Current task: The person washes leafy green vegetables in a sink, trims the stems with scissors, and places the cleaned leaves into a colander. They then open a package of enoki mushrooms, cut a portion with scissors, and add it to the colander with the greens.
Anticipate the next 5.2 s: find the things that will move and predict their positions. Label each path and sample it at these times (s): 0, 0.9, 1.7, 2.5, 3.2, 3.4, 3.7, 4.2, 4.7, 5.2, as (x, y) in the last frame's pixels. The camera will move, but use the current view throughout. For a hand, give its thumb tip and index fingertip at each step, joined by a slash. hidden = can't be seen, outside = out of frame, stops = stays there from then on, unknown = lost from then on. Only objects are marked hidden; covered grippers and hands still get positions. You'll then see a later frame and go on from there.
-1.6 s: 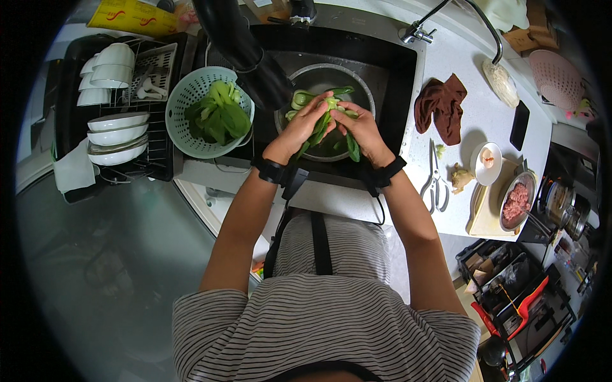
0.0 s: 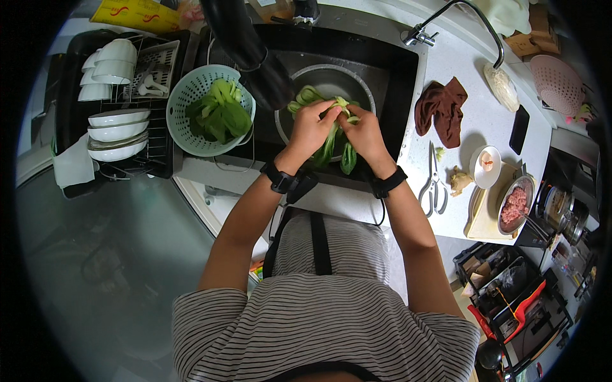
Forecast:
silver kitchen scissors: (433, 180) (433, 180) (434, 179) (430, 198) (431, 192) (431, 191) (430, 188) (430, 190) (430, 177) (432, 179)
bok choy head: (335, 129) (260, 118) (383, 130) (424, 139) (431, 150) (430, 150) (429, 147) (429, 152) (276, 98) hidden
left hand: (340, 110)/(338, 101) (302, 132)/(303, 121) (384, 132)/(386, 133) (423, 141)/(422, 139) (429, 152)/(428, 149) (427, 150)/(427, 148) (426, 148)/(425, 145) (429, 154)/(426, 152) (284, 105)/(278, 99) (230, 110)/(213, 104)
right hand: (340, 118)/(343, 109) (242, 100)/(247, 91) (426, 198)/(441, 181) (425, 209)/(421, 196) (423, 197)/(425, 186) (423, 197)/(424, 184) (421, 193)/(425, 180) (420, 193)/(419, 194) (424, 194)/(438, 181) (340, 102)/(357, 89)

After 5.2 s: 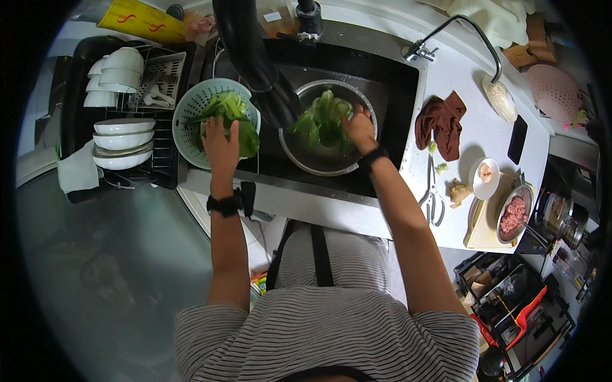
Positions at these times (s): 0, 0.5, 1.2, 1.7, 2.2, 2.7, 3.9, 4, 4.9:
bok choy head: (340, 117) (339, 140) (325, 148) (308, 144) (326, 140) (331, 141) (296, 143) (296, 142) (327, 142)
left hand: (235, 124)/(218, 117) (330, 143)/(327, 132) (317, 158)/(327, 128) (320, 145)/(318, 130) (337, 139)/(330, 117) (335, 138)/(329, 136) (294, 120)/(304, 129) (298, 137)/(302, 132) (324, 125)/(333, 125)
right hand: (342, 117)/(358, 104) (344, 146)/(353, 132) (327, 159)/(330, 158) (357, 140)/(354, 133) (333, 147)/(333, 125) (345, 138)/(343, 127) (355, 121)/(351, 118) (338, 109)/(335, 103) (337, 134)/(334, 123)

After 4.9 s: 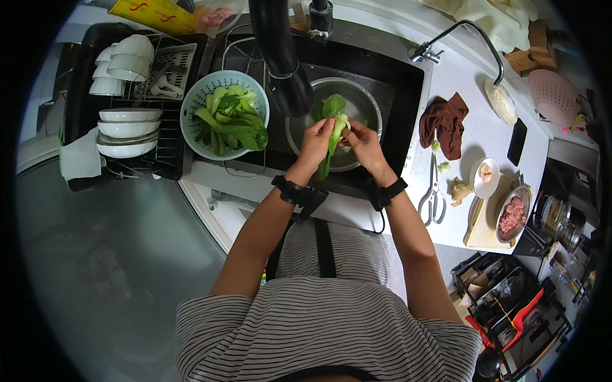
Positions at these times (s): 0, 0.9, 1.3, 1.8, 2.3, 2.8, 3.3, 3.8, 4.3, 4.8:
silver kitchen scissors: (433, 190) (433, 190) (433, 190) (433, 190) (433, 190) (433, 190) (432, 187) (429, 207) (435, 205) (436, 203)
bok choy head: (335, 137) (388, 127) (342, 129) (343, 141) (315, 135) (317, 145) (407, 145) (424, 154) (430, 168) (420, 170)
left hand: (332, 121)/(340, 121) (268, 113)/(271, 112) (325, 128)/(316, 118) (340, 136)/(342, 139) (312, 122)/(323, 125) (316, 136)/(323, 137) (410, 144)/(407, 142) (423, 155)/(424, 153) (431, 165)/(429, 166) (423, 160)/(423, 165)
right hand: (344, 129)/(342, 120) (391, 119)/(389, 109) (353, 127)/(356, 116) (346, 146)/(343, 150) (374, 137)/(358, 141) (337, 153)/(336, 137) (426, 212)/(441, 192) (422, 214)/(422, 207) (426, 212)/(431, 195) (426, 214)/(430, 192)

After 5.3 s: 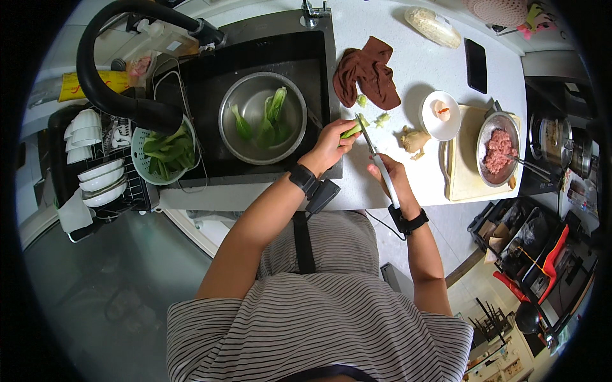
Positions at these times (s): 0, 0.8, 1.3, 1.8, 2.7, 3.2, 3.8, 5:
silver kitchen scissors: (378, 161) (378, 145) (367, 146) stops
bok choy head: (274, 117) (274, 117) (276, 118) (263, 116) (262, 138) (225, 132) (253, 123) (255, 131)
left hand: (353, 122)/(354, 126) (183, 131)/(174, 128) (228, 128)/(212, 115) (265, 130)/(260, 113) (262, 122)/(264, 111) (233, 118)/(242, 117) (258, 116)/(252, 105) (255, 123)/(259, 119)
right hand: (366, 168)/(373, 158) (384, 165)/(389, 144) (289, 110)/(291, 114) (273, 117)/(279, 104) (271, 123)/(270, 116) (295, 91)/(288, 94) (259, 114)/(260, 111) (267, 127)/(264, 118)

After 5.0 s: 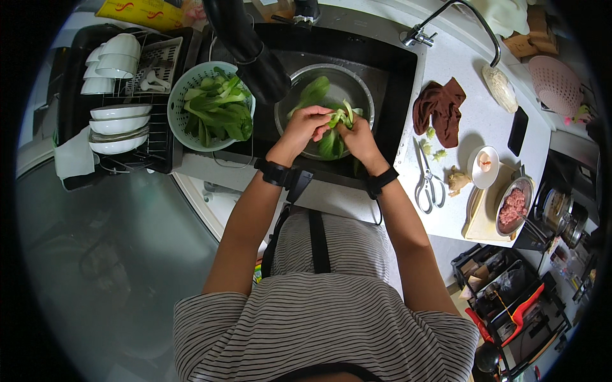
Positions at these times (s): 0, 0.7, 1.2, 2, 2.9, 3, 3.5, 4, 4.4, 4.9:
bok choy head: (337, 128) (341, 131) (326, 134) (329, 146) (345, 144) (346, 143) (335, 136) (348, 134) (341, 129) (332, 138)
left hand: (330, 117)/(334, 114) (309, 108)/(314, 108) (303, 122)/(299, 107) (321, 133)/(324, 125) (315, 128)/(329, 126) (318, 128)/(330, 123) (315, 129)/(316, 129) (301, 115)/(306, 115) (200, 101)/(197, 93) (314, 123)/(319, 116)
right hand: (338, 125)/(336, 114) (344, 122)/(337, 112) (329, 129)/(326, 119) (329, 135)/(328, 123) (334, 142)/(332, 145) (335, 139)/(334, 142) (336, 140)/(332, 134) (339, 129)/(333, 128) (331, 124)/(325, 122) (322, 133)/(323, 136)

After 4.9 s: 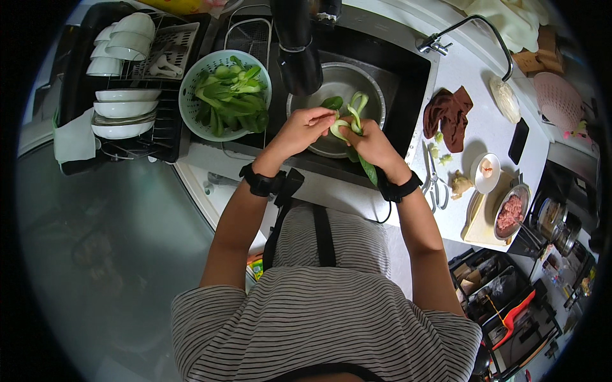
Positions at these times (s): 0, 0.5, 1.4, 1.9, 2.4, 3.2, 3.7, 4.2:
bok choy head: (348, 136) (345, 138) (326, 126) (382, 132) hidden hidden hidden hidden
small bok choy sprig: (359, 101) (359, 101) (359, 101) (359, 101) (359, 101) (359, 101) (348, 118) (340, 130)
loose bok choy leaf: (331, 103) (331, 103) (331, 103) (331, 103) (335, 91) (333, 96) (334, 136) hidden
left hand: (333, 120)/(337, 113) (308, 111)/(312, 112) (321, 126)/(326, 126) (382, 128)/(382, 131) (355, 113)/(356, 111) (336, 94)/(338, 100) (338, 142)/(348, 129) (244, 112)/(239, 90)
right hand: (339, 130)/(339, 134) (331, 129)/(326, 131) (345, 129)/(341, 116) (422, 159)/(424, 156) (416, 159)/(420, 150) (371, 148)/(372, 139) (345, 112)/(342, 118) (352, 121)/(352, 118)

